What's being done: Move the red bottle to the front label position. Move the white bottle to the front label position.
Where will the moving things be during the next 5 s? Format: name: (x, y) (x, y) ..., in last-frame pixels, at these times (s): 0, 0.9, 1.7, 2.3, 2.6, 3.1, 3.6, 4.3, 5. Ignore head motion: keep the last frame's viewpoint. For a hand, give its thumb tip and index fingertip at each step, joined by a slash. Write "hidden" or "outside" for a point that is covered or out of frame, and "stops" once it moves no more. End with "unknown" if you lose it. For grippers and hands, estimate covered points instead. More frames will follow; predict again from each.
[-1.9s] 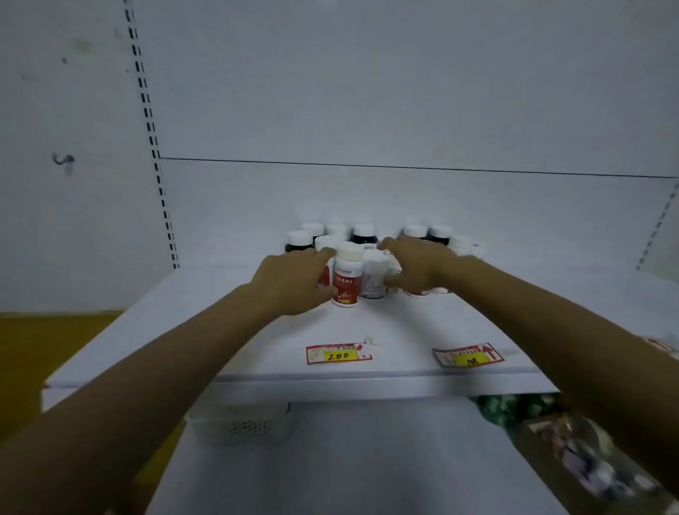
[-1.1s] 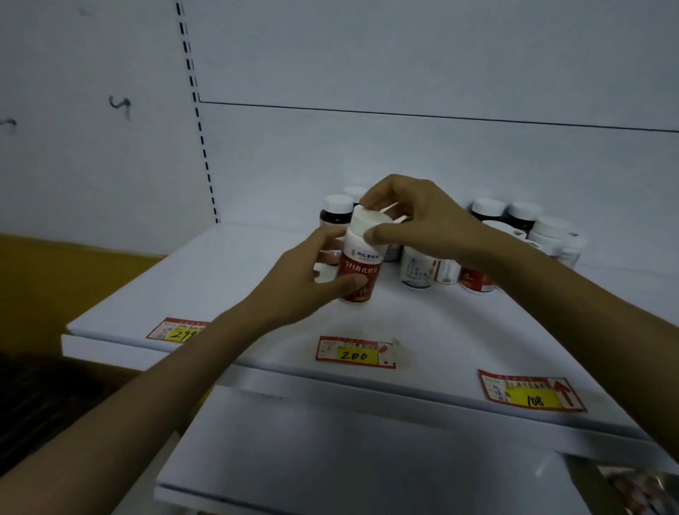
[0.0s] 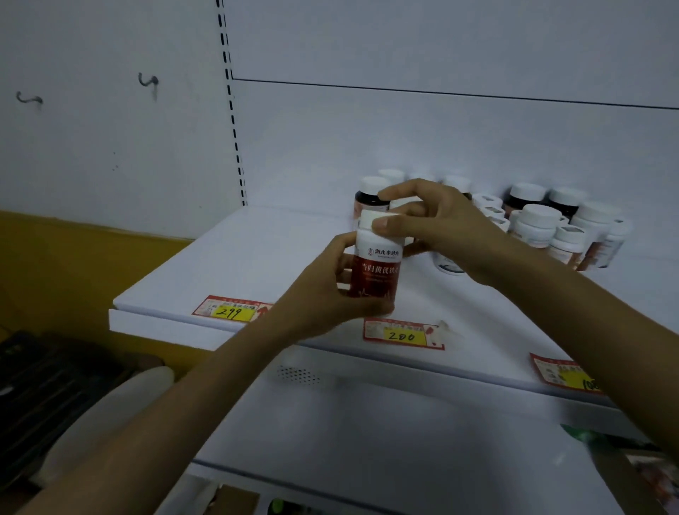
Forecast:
white bottle with red label and cream cap: (377, 261) (384, 273) (392, 272) (391, 275) (394, 276) stops
wide white bottle with pale label: (448, 261) (448, 261) (448, 261) (448, 261) (457, 241) (453, 202) (471, 187) (624, 324) (556, 312)
left hand: (393, 298)/(375, 235) (387, 304)/(382, 261) (393, 303)/(387, 253) (397, 306)/(382, 246) (406, 295)/(373, 228) (402, 280)/(350, 209) (485, 220)/(442, 155) (641, 360)/(596, 293) (568, 337)/(547, 295)
right hand: (376, 218)/(377, 193) (379, 256)/(393, 231) (383, 257)/(404, 226) (449, 215)/(440, 215) (451, 235)/(451, 208) (448, 184)/(460, 153) (479, 130)/(478, 101) (649, 311)/(663, 251) (565, 318)/(563, 266)

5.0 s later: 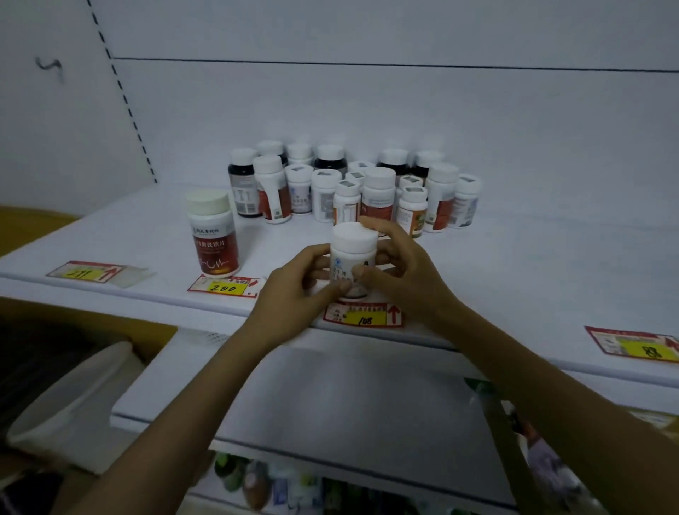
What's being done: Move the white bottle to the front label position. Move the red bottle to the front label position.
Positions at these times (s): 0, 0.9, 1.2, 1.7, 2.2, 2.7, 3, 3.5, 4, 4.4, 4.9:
white bottle with red label: (378, 195) (378, 195) (378, 195) (384, 190) (358, 81) (304, 143) (279, 206) (259, 235) (247, 236) stops
left hand: (348, 281)/(341, 245) (336, 234)/(316, 206) (336, 194)/(333, 178) (341, 165)/(342, 154) (324, 79)/(345, 94) (271, 128)/(269, 106) (200, 163)/(204, 153) (219, 210)/(226, 186) (182, 199)/(232, 155) (209, 155)/(236, 143) (221, 148)/(234, 140)
right hand: (352, 265)/(361, 220) (387, 213)/(381, 204) (374, 171)/(377, 145) (380, 164)/(378, 148) (388, 18)/outside (315, 94)/(314, 64) (268, 183)/(267, 146) (243, 214)/(241, 194) (214, 189)/(238, 177) (276, 165)/(283, 150) (312, 187)/(308, 169)

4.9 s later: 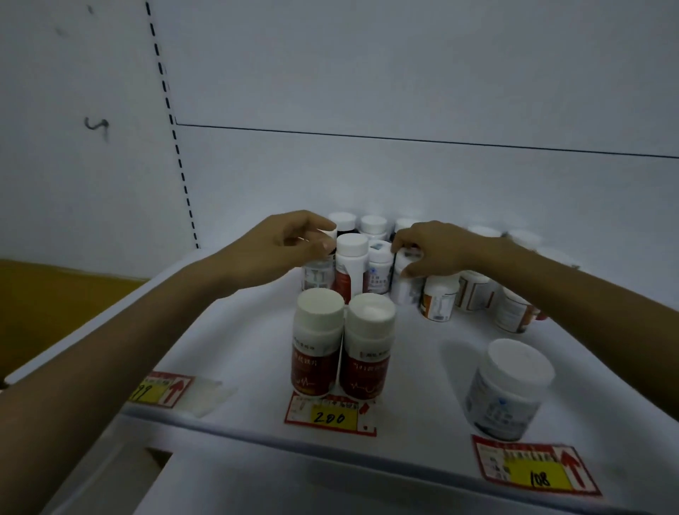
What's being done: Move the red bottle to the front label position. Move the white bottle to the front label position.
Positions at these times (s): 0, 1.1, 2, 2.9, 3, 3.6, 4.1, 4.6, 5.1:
wide white bottle with cap sticker: (407, 276) (555, 317) outside (571, 397) (582, 401) hidden hidden hidden hidden
dark bottle with pink label: (318, 268) (318, 268) (318, 268) (318, 268) (318, 268) (318, 268) (318, 268) (312, 264) (175, 267)
left hand: (331, 240)/(339, 228) (463, 324)/(475, 290) outside/(657, 448) (598, 461)/(548, 381) (595, 467)/(551, 382) (315, 440)/(292, 318) (197, 343)/(209, 292) (219, 302)/(238, 279) (155, 288)/(187, 244)
right hand: (402, 270)/(392, 248) (651, 275)/(665, 193) outside (564, 414)/(571, 328) (574, 420)/(583, 322) (373, 289)/(391, 227) (270, 233)/(291, 207) (299, 240)/(315, 225) (177, 244)/(173, 220)

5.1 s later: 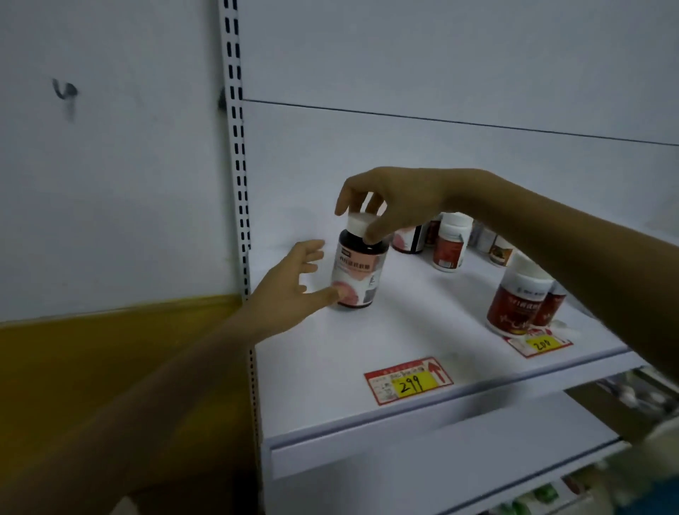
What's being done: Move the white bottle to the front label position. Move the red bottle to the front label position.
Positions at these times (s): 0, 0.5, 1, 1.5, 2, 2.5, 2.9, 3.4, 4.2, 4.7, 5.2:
dark bottle with pink label: (360, 262) (353, 308) (363, 315) (366, 304) stops
white bottle with red label: (451, 242) (451, 242) (451, 242) (451, 242) (451, 242) (453, 240) (463, 230) (547, 181) (523, 199) (497, 243) (495, 248)
left hand: (347, 288)/(326, 240) (363, 353)/(346, 280) (358, 343)/(349, 280) (351, 273)/(343, 229) (426, 213)/(418, 202) (485, 223)/(465, 206) (485, 210)/(451, 184) (589, 188)/(534, 162) (548, 188)/(497, 171) (573, 278)/(497, 232) (568, 268)/(502, 238)
right hand: (363, 238)/(338, 213) (346, 270)/(342, 242) (359, 282)/(355, 253) (384, 228)/(387, 213) (408, 192)/(401, 187) (453, 229)/(437, 211) (461, 205)/(467, 196) (550, 126)/(548, 136) (537, 182)/(515, 167) (513, 251)/(484, 240) (511, 258)/(485, 245)

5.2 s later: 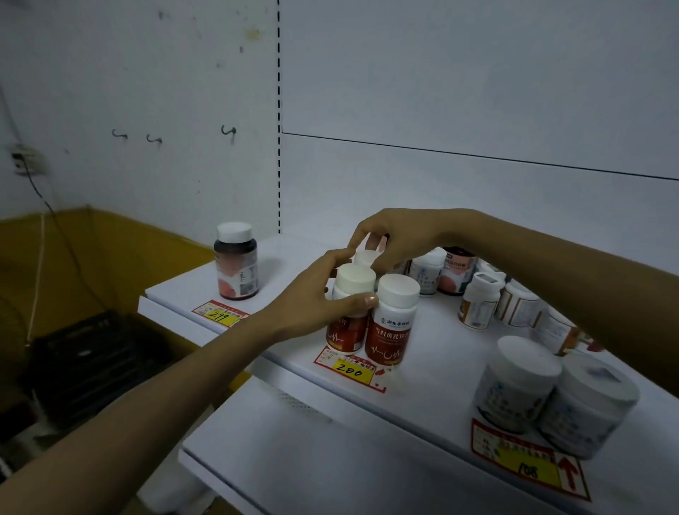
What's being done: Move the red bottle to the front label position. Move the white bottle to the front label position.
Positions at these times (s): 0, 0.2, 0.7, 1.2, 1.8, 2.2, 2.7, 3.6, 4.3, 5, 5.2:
wide white bottle with cap sticker: (426, 272) (426, 272) (426, 272) (425, 274) (428, 275) (462, 229) (555, 298) (529, 332) hidden hidden (521, 331)
small white bottle with orange and green label: (556, 331) (556, 331) (556, 331) (556, 331) (556, 331) (556, 331) (556, 331) hidden (566, 327) (592, 349) (675, 378)
left hand: (377, 290)/(359, 250) (362, 250)/(358, 235) (434, 201)/(425, 182) (432, 230)/(428, 199) (396, 208)/(410, 185) (446, 217)/(454, 186) (596, 231)/(586, 212) (552, 315)/(544, 297) (606, 300)/(588, 271) outside outside
right hand: (367, 274)/(347, 253) (370, 267)/(350, 242) (436, 249)/(428, 228) (426, 268)/(431, 255) (408, 271)/(418, 253) (450, 208)/(470, 192) (553, 287)/(542, 255) (535, 331)/(512, 302) (577, 321)/(564, 290) (582, 329)/(587, 319) (671, 351)/(660, 335)

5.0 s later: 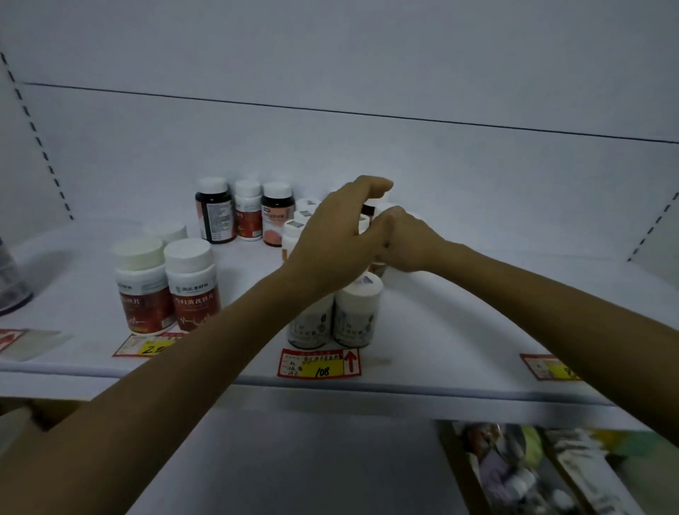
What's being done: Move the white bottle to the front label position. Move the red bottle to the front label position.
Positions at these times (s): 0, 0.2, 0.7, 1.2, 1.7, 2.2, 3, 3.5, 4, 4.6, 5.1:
small white bottle with orange and green label: (378, 263) (421, 269) (580, 289) (531, 312) (534, 319) (537, 320) (542, 324) stops
white bottle with red label: (388, 235) (388, 235) (388, 235) (388, 235) (388, 235) (388, 235) (388, 235) (388, 235) (383, 236) (416, 234) (533, 258)
left hand: (391, 204)/(390, 174) (447, 213)/(446, 177) (629, 286)/(587, 252) (556, 340)/(532, 291) (559, 342)/(536, 293) (562, 341)/(536, 298) (582, 313)/(522, 274) (471, 278)/(446, 258) (451, 280)/(426, 257) (451, 275)/(430, 246) (569, 288)/(521, 239)
right hand: (365, 250)/(370, 241) (409, 251)/(405, 241) (576, 241)/(581, 251) (538, 318)/(531, 282) (540, 331)/(538, 297) (549, 317)/(546, 293) (573, 267)/(536, 247) (428, 221)/(420, 201) (372, 217)/(364, 191) (426, 227)/(405, 203) (574, 222)/(544, 188)

